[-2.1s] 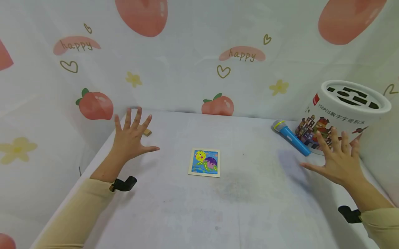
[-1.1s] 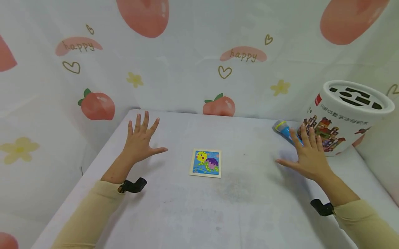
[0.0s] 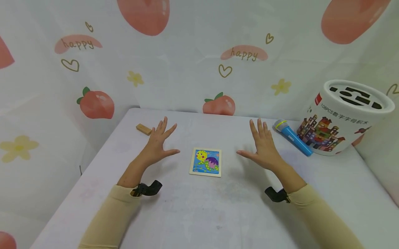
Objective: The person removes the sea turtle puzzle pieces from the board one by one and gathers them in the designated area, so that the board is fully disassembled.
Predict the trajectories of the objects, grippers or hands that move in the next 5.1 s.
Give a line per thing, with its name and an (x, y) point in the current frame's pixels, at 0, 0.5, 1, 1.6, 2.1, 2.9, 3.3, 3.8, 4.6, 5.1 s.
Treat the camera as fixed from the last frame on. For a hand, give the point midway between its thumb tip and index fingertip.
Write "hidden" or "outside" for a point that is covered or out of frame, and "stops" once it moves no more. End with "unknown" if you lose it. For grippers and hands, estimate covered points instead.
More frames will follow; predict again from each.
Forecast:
puzzle piece with yellow turtle head on a blue corner: (200, 154) (200, 154) (200, 154) (200, 154) (200, 155) (200, 155) (200, 154) (200, 153) (211, 151) (221, 153)
left hand: (175, 139) (186, 147) (194, 157) (196, 166) (196, 169) stops
right hand: (243, 136) (226, 135) (212, 138) (201, 149) (196, 154) (195, 154) (197, 152) (197, 152) (210, 149) (221, 150)

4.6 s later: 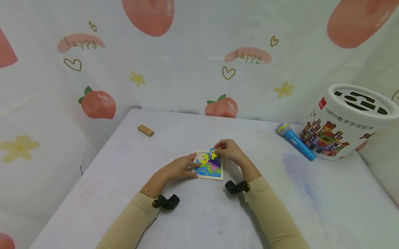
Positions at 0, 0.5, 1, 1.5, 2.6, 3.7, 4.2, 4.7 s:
puzzle piece with yellow turtle head on a blue corner: (213, 154) (223, 156) (230, 157) (235, 157) (236, 158) hidden hidden hidden
right hand: (212, 151) (223, 153) (230, 153) (235, 155) (237, 156) (214, 153) (206, 155) (205, 156)

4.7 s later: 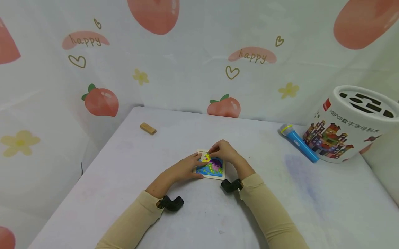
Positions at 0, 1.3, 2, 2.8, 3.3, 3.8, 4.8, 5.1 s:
yellow and blue puzzle edge piece: (210, 156) (209, 157) (209, 156) (210, 155) (213, 155) (222, 154) (240, 156) (244, 157)
right hand: (207, 155) (207, 153) (208, 153) (209, 154) (213, 154) (222, 153) (241, 154) (245, 155)

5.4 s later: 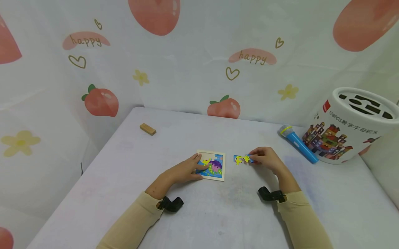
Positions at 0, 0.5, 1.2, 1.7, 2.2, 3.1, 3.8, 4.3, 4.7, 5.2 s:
yellow and blue puzzle edge piece: (247, 159) (255, 160) stops
right hand: (249, 156) (257, 157) (256, 158) (256, 159) (257, 161) (257, 162) (256, 162) (252, 157) (242, 156) (227, 156)

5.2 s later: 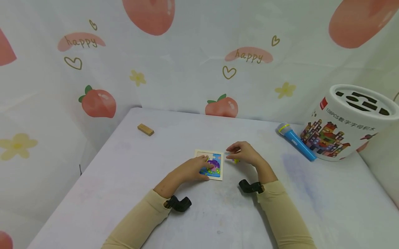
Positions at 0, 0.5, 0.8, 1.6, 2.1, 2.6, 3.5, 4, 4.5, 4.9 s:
blue puzzle corner piece with a purple patch: (217, 158) (217, 158) (217, 158) (217, 157) (217, 157) (216, 157) (220, 155) (229, 156) (239, 155) (249, 156)
right hand: (225, 155) (215, 156) (214, 157) (214, 157) (214, 157) (214, 155) (218, 154) (228, 153) (239, 153) (249, 153)

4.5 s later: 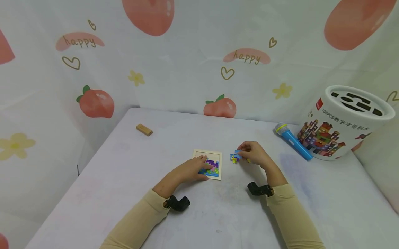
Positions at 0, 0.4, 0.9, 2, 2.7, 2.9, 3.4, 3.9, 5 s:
blue puzzle corner piece with a purple patch: (238, 154) (247, 155) (258, 158) (269, 161) stops
right hand: (237, 152) (248, 153) (257, 155) (268, 158) (269, 159) (268, 160) (269, 160) (269, 160) (258, 155)

